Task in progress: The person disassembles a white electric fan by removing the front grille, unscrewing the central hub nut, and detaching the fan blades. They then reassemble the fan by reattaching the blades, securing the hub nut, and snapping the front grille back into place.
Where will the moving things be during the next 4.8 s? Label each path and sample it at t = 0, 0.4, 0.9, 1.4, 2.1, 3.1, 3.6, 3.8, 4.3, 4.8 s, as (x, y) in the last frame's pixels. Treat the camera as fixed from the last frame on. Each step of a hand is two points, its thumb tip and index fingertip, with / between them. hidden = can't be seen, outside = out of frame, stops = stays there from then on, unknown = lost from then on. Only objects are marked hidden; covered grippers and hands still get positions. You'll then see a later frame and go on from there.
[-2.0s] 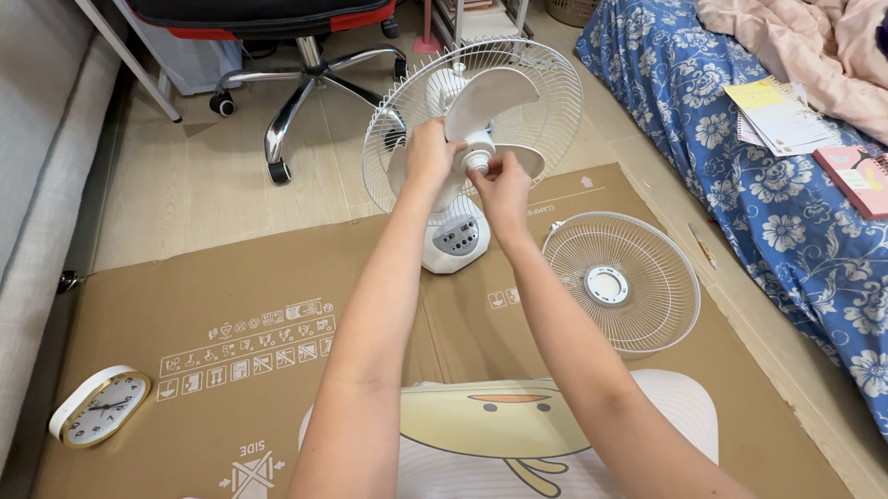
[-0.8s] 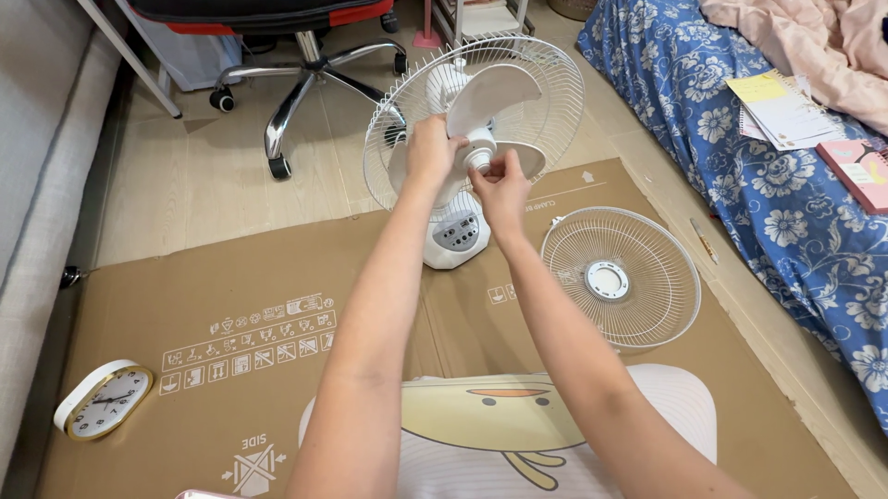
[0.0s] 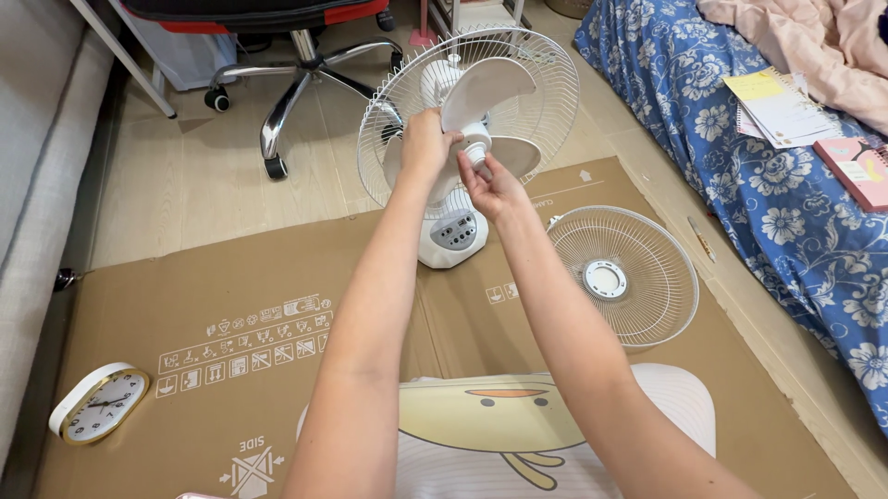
right hand: (489, 152)/(469, 156) (469, 160)/(488, 158) (467, 163)/(486, 160) (473, 171)/(478, 154) (483, 144)/(472, 151) (463, 168)/(479, 148) (477, 154)/(486, 154) (482, 153)/(478, 155) (471, 156)/(490, 153) (467, 167)/(485, 160)

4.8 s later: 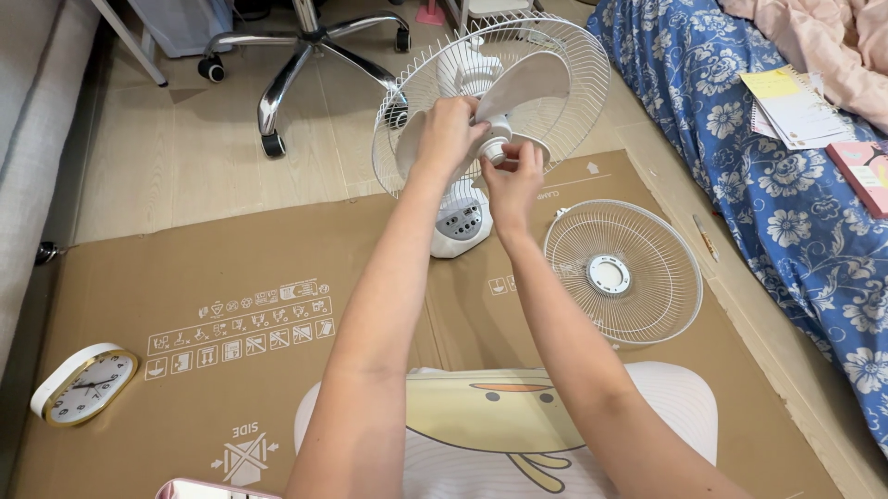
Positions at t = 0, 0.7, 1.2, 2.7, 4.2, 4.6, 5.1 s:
three-blade fan propeller: (495, 128) (495, 128) (498, 128) (496, 130) (497, 148) stops
left hand: (487, 127)/(482, 114) (485, 128)/(482, 114) (487, 128)/(482, 113) (486, 131)/(482, 116) (492, 140)/(488, 123) (491, 129)/(478, 111) (679, 229)/(674, 216)
right hand: (484, 159)/(503, 152) (490, 149)/(498, 158) (508, 143)/(492, 161) (494, 148)/(484, 153) (518, 181)/(514, 187) (549, 180)/(549, 182) (683, 183)/(678, 185)

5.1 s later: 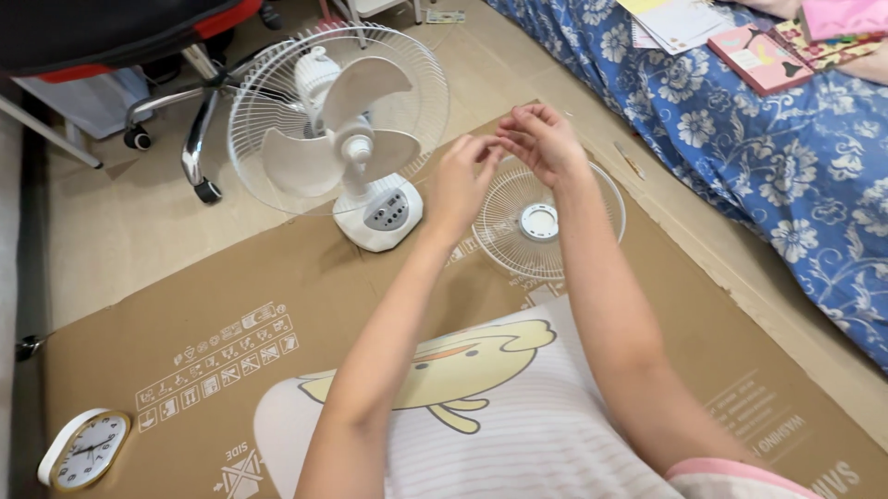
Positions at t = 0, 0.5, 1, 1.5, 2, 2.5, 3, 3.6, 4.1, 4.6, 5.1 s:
round white front grille: (541, 219) (541, 219) (546, 216) (542, 218) (541, 213) (535, 201) (491, 209) (403, 175) (356, 130) stops
left hand: (501, 154)/(499, 144) (543, 202)/(535, 191) (500, 238)/(483, 217) (492, 257)/(473, 237) (494, 251)/(484, 232) (483, 244)/(475, 233) (420, 225)/(421, 223) (288, 206)/(294, 198) (225, 178)/(228, 165) (232, 167)/(225, 162) (242, 174)/(238, 173)
right hand: (519, 111)/(520, 114) (600, 159)/(603, 162) (621, 212)/(632, 215) (615, 241)/(636, 233) (610, 227)/(623, 210) (598, 174)/(598, 176) (536, 153)/(550, 157) (461, 89)/(458, 83) (435, 71)/(442, 33) stops

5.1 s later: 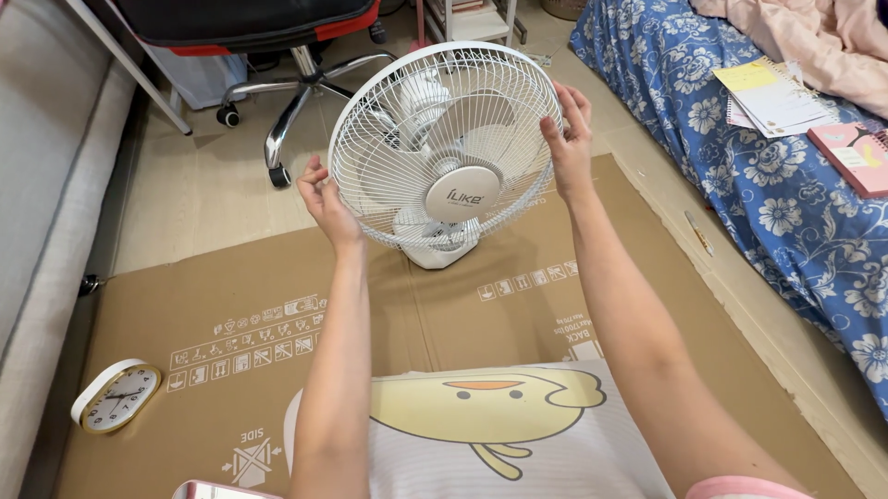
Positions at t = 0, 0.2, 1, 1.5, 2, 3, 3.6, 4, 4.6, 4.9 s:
left hand: (331, 177)/(328, 175) (330, 177)/(327, 176) (331, 176)/(329, 175) (330, 174)/(332, 159) (328, 177)/(329, 163) (351, 226)/(351, 213) (443, 238)/(439, 228) (438, 236)/(436, 228) (445, 236)/(439, 226) (445, 234)/(440, 227)
right hand: (541, 118)/(550, 88) (537, 120)/(548, 90) (536, 121)/(548, 87) (534, 116)/(550, 78) (524, 119)/(541, 72) (524, 122)/(543, 76) (519, 120)/(541, 76) stops

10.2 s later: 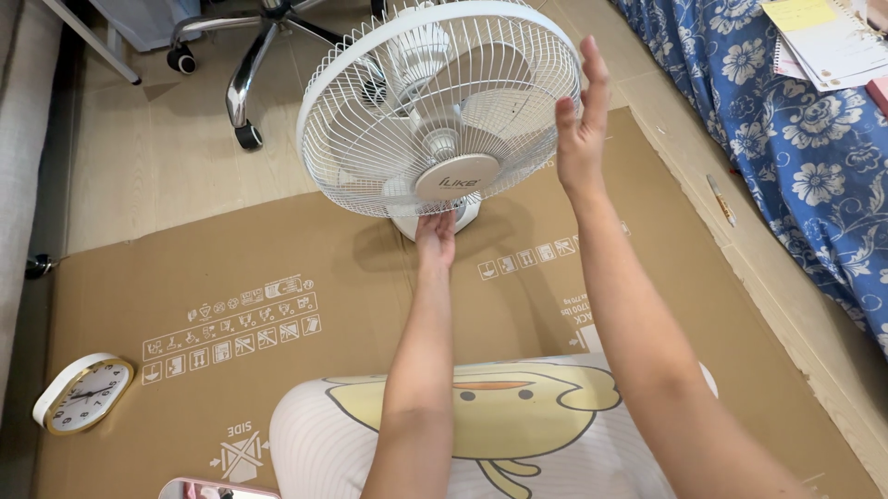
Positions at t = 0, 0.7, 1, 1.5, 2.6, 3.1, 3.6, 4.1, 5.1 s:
round white front grille: (445, 122) (443, 132) (443, 132) (443, 132) (443, 132) (433, 127) stops
left hand: (434, 217)/(431, 202) (299, 234)/(313, 216) (313, 230)/(330, 205) (328, 232)/(340, 209) (393, 220)/(397, 216) (398, 221)/(419, 207) (397, 214)/(424, 200) (394, 217)/(425, 201) (437, 217)/(429, 203)
right hand: (566, 105)/(589, 45) (610, 176)/(594, 153) (572, 200)/(548, 183) (577, 204)/(556, 186) (452, 141)/(469, 52) (444, 142)/(466, 20) (451, 140)/(481, 19) (448, 137)/(483, 20) (446, 130)/(479, 18)

